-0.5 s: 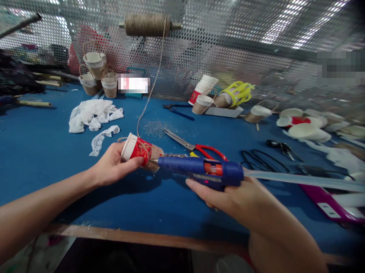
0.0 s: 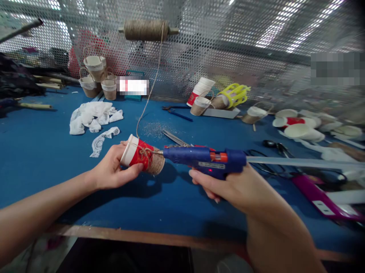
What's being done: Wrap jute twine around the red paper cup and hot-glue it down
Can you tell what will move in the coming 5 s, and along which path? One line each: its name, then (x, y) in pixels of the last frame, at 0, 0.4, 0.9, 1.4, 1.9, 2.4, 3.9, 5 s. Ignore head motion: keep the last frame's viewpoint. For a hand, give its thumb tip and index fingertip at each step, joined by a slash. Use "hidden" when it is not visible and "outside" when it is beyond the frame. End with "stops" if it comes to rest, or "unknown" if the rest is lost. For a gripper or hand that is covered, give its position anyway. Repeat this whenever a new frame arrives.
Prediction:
red paper cup partly wrapped in twine: (143, 156) (144, 158) (140, 147) (145, 153) (147, 159) (148, 162) (147, 167) (147, 169)
blue hot glue gun: (210, 161) (200, 152) (198, 125) (183, 129) (192, 132) stops
jute twine strand: (145, 108) (145, 108) (145, 108) (145, 108) (138, 113) (144, 118) (145, 117) (146, 116)
left hand: (143, 163)/(139, 173) (143, 166)/(139, 177) (141, 156)/(141, 154) (144, 162)/(144, 167) (147, 169)/(139, 169) (149, 169)/(146, 170) (145, 178)/(137, 184) (144, 182)/(140, 193)
right hand: (187, 171)/(196, 179) (185, 163)/(193, 172) (192, 130)/(194, 134) (182, 125)/(183, 129) (149, 140)/(152, 142) (168, 138)/(171, 142) (160, 147)/(163, 151) (157, 151)/(160, 155)

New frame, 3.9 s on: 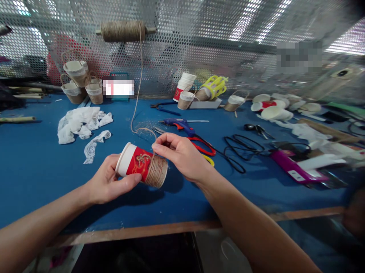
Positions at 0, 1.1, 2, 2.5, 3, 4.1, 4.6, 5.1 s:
red paper cup partly wrapped in twine: (142, 165) (142, 167) (137, 153) (143, 165) (144, 168) (144, 168) (144, 165) (140, 157)
left hand: (141, 176)/(135, 183) (141, 180)/(138, 190) (145, 163)/(144, 155) (146, 170)/(144, 166) (147, 171)/(142, 169) (145, 172)/(143, 168) (149, 177)/(147, 170) (144, 164)/(140, 165)
right hand: (152, 145)/(155, 148) (149, 149)/(153, 152) (147, 151)/(147, 142) (147, 152)/(151, 155) (147, 152)/(152, 156) (146, 151)/(150, 155) (146, 148)/(151, 154) (150, 145)/(150, 144)

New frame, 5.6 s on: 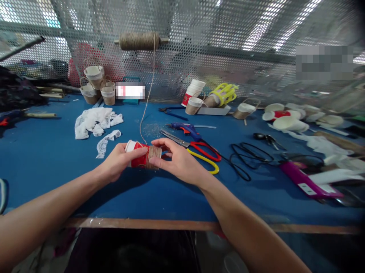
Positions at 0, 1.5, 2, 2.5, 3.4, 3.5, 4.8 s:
blue hot glue gun: (188, 130) (189, 138) (189, 147) (189, 150) (190, 155) (190, 156) (195, 150)
left hand: (150, 148)/(148, 153) (145, 154)/(142, 161) unknown
right hand: (150, 159)/(152, 145) (178, 149)/(178, 153) (177, 157)/(192, 169) (179, 159)/(197, 175) (181, 162)/(180, 166) (182, 163)/(181, 167) (184, 158)/(187, 166)

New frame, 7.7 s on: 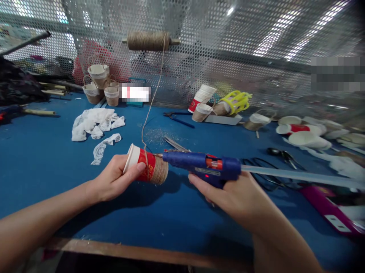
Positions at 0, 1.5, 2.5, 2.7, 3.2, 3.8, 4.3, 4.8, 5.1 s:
red paper cup partly wrapped in twine: (147, 166) (153, 179) (152, 186) stops
jute twine strand: (149, 113) (150, 117) (159, 126) (157, 124) (158, 124) (154, 125) (151, 124) (155, 124) (150, 123)
left hand: (143, 164)/(143, 178) (151, 174)/(147, 189) (156, 171)/(149, 187) (157, 172)/(149, 186) (156, 174)/(147, 189) (151, 179)/(141, 201) (149, 180)/(130, 202) (149, 183)/(133, 203) (148, 185)/(129, 204)

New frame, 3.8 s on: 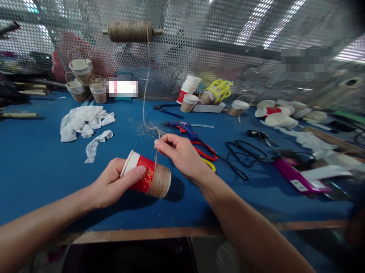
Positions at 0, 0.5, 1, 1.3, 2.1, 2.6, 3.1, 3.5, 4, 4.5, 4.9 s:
red paper cup partly wrapped in twine: (147, 175) (145, 175) (146, 175) (145, 175) (135, 154) (138, 153) (138, 154) (145, 169) stops
jute twine strand: (144, 118) (141, 117) (144, 117) (140, 116) (138, 105) (138, 105) (138, 105) (138, 105) (136, 118) (138, 117) (141, 116)
left hand: (145, 168)/(138, 189) (143, 169)/(128, 191) (144, 172)/(130, 192) (143, 174)/(127, 194) (134, 139)/(137, 150) (142, 153)/(145, 148) (142, 154)/(145, 153) (147, 185)/(141, 186) (146, 176)/(138, 179) (149, 180)/(139, 184) (150, 182)/(140, 183)
right hand: (154, 142)/(157, 150) (150, 146)/(154, 154) (153, 142)/(157, 150) (147, 150)/(152, 157) (147, 149)/(147, 142) (149, 145)/(148, 143) (152, 151)/(151, 138) (149, 157)/(144, 157) (156, 149)/(156, 151) (151, 153)/(153, 158) (154, 151)/(155, 156)

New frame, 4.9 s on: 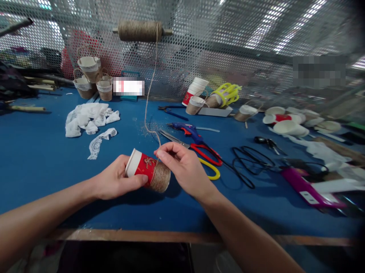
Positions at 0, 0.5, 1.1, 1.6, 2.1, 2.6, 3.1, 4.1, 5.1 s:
red paper cup partly wrapped in twine: (148, 171) (148, 172) (147, 170) (143, 159) (143, 158) (143, 155) (143, 156) (141, 152) (141, 152)
blue hot glue gun: (189, 130) (189, 130) (189, 130) (189, 130) (189, 130) (192, 130) (190, 120) (194, 156) (192, 161)
left hand: (152, 182)/(142, 183) (151, 182)/(141, 184) (151, 176)/(144, 184) (148, 168)/(143, 172) (148, 165)/(147, 159) (147, 166)/(146, 161) (148, 165)/(148, 162) (148, 159)/(153, 153) (145, 159)/(150, 156)
right hand: (158, 151)/(158, 156) (154, 153)/(157, 159) (152, 153)/(154, 157) (156, 151)/(153, 151) (151, 157)/(152, 150) (193, 128)/(195, 129) (190, 129)/(192, 124) (180, 166)/(182, 166) (192, 166)/(183, 174)

